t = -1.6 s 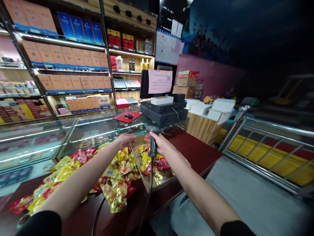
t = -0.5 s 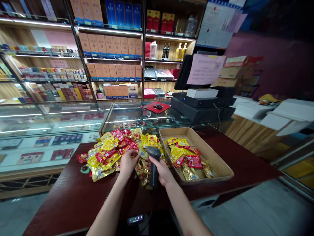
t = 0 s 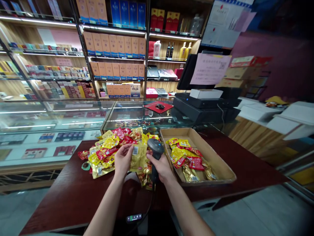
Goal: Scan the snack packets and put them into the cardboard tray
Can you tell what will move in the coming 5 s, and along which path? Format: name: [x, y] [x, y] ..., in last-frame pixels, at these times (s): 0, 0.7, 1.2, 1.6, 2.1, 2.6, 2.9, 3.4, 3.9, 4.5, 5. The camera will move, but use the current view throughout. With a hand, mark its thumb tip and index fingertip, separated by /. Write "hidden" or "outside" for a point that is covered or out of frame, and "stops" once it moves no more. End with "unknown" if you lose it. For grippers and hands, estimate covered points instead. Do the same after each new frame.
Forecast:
handheld barcode scanner: [155, 157] [150, 151] [141, 164] [141, 164] [141, 165] [141, 165] [147, 160] [182, 154] [207, 160] [159, 168] [160, 172]
yellow-gold snack packet: [138, 156] [138, 146] [135, 141] [133, 144] [133, 144] [132, 144] [134, 146] [164, 145] [185, 146] [180, 164] [180, 164]
left hand: [135, 147]/[133, 146] [133, 148]/[134, 147] [132, 140]/[130, 140] [132, 142]/[130, 142] [132, 143]/[129, 142] [131, 143]/[130, 142] [133, 143]/[130, 143] [164, 141]/[161, 141] [184, 145]/[178, 140] [139, 163]/[140, 160] [147, 182]/[145, 171]
right hand: [147, 154]/[149, 152] [145, 146]/[149, 146] [135, 159]/[137, 157] [135, 159]/[137, 158] [134, 159]/[136, 159] [134, 159]/[137, 160] [142, 154]/[143, 152] [180, 148]/[178, 147] [207, 153]/[202, 150] [154, 166]/[154, 162] [157, 167]/[157, 165]

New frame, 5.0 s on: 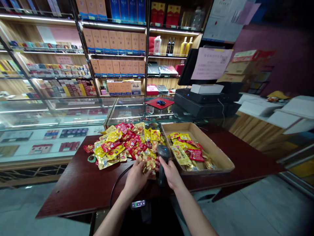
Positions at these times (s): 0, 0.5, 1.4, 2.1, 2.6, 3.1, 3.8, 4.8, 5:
handheld barcode scanner: [162, 162] [154, 153] [146, 147] [147, 148] [147, 153] [145, 154] [161, 143] [198, 140] [177, 144]
gold foil snack packet: [146, 163] [138, 163] [136, 144] [137, 131] [137, 130] [137, 133] [147, 132] [185, 139] hidden
left hand: [150, 171]/[148, 162] [138, 160]/[138, 158] [138, 143]/[137, 139] [139, 133]/[136, 131] [141, 129]/[137, 129] [140, 131]/[136, 131] [153, 130]/[149, 131] [181, 130]/[178, 128] [163, 134]/[163, 131]
right hand: [159, 157]/[159, 156] [150, 148]/[149, 146] [143, 141]/[141, 141] [142, 142]/[143, 143] [143, 148]/[143, 146] [140, 149]/[141, 149] [157, 139]/[157, 139] [197, 134]/[194, 135] [175, 138]/[173, 138]

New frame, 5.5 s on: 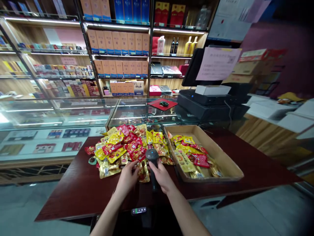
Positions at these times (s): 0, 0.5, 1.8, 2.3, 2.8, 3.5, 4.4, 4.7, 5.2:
handheld barcode scanner: [153, 166] [150, 161] [153, 141] [150, 161] [150, 160] [150, 160] [220, 155] [206, 150] [155, 155]
gold foil snack packet: [143, 172] [141, 159] [140, 135] [141, 133] [141, 132] [141, 133] [203, 150] stops
left hand: [138, 168]/[139, 161] [142, 164]/[140, 158] [142, 136]/[140, 136] [141, 132]/[140, 132] [142, 132]/[141, 132] [143, 133]/[142, 133] [209, 145]/[203, 145] [195, 141]/[192, 140] [141, 154]/[142, 149]
right hand: [149, 162]/[149, 159] [147, 159]/[146, 155] [150, 136]/[149, 136] [147, 156]/[145, 157] [142, 160]/[145, 156] [144, 159]/[145, 155] [218, 147]/[215, 147] [201, 141]/[198, 141] [149, 151]/[150, 149]

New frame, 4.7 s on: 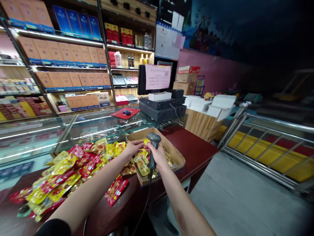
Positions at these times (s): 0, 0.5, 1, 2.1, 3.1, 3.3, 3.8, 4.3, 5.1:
handheld barcode scanner: [153, 149] [110, 169] [107, 176] [111, 160] [111, 157] [109, 164] [104, 185] [103, 186] [114, 161]
red snack packet: [85, 185] [85, 185] [97, 184] [96, 175] [94, 165] [91, 155] [95, 156] [95, 156] [99, 160]
left hand: [146, 144]/[145, 143] [94, 174]/[97, 168] [99, 190]/[101, 176] [93, 170]/[96, 166] [96, 166]/[97, 162] [97, 159]/[94, 157] [101, 160]/[96, 159] [101, 161]/[94, 161] [103, 161]/[101, 161]
right hand: [148, 142]/[148, 142] [102, 167]/[105, 164] [99, 173]/[103, 171] [103, 163]/[106, 157] [104, 160]/[108, 154] [102, 165]/[106, 160] [95, 186]/[100, 183] [93, 189]/[99, 187] [107, 156]/[109, 155]

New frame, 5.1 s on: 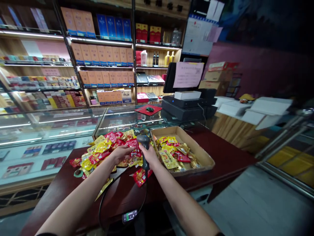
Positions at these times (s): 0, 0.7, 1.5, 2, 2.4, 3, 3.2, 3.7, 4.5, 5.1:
handheld barcode scanner: [145, 150] [192, 141] [160, 152] [142, 158] [138, 161] [143, 158] [140, 158] [142, 157] [142, 155] [138, 172]
red snack packet: [133, 147] [180, 139] [186, 160] stops
yellow-gold snack packet: hidden hidden hidden [132, 158] [127, 158] [126, 160] [123, 159] [123, 159] [130, 150] [131, 155]
left hand: [136, 148]/[134, 148] [180, 138]/[177, 137] [134, 152]/[134, 148] [133, 166]/[132, 157] [126, 161]/[129, 157] [118, 157]/[120, 158] [115, 157]/[117, 157] [122, 160]/[117, 146] [131, 150]/[131, 147] [132, 155]/[133, 150]
right hand: [140, 144]/[141, 144] [188, 134]/[186, 135] unknown

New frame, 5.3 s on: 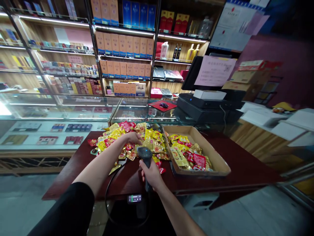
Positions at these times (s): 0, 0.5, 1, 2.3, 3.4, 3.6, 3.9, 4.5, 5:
handheld barcode scanner: [146, 163] [145, 162] [145, 162] [216, 147] [147, 147] [146, 145] [145, 144] [155, 149] [156, 148]
yellow-gold snack packet: [141, 144] [141, 144] [140, 144] [198, 150] stops
red snack packet: hidden hidden hidden hidden [137, 141] [137, 141] [138, 143] [140, 151] [143, 149]
left hand: [142, 146]/[144, 142] [142, 145]/[143, 141] [141, 143]/[142, 140] [195, 136]/[189, 131] [131, 143]/[134, 140] [134, 146]/[136, 140] [133, 147]/[135, 139] [141, 149]/[142, 150] [143, 150]/[144, 148]
right hand: [140, 160]/[143, 161] [139, 159]/[141, 160] [140, 159]/[141, 161] [216, 139]/[212, 139] [144, 142]/[143, 143] [142, 139]/[142, 140] [141, 138]/[142, 138] [149, 144]/[151, 144] [150, 145]/[152, 144]

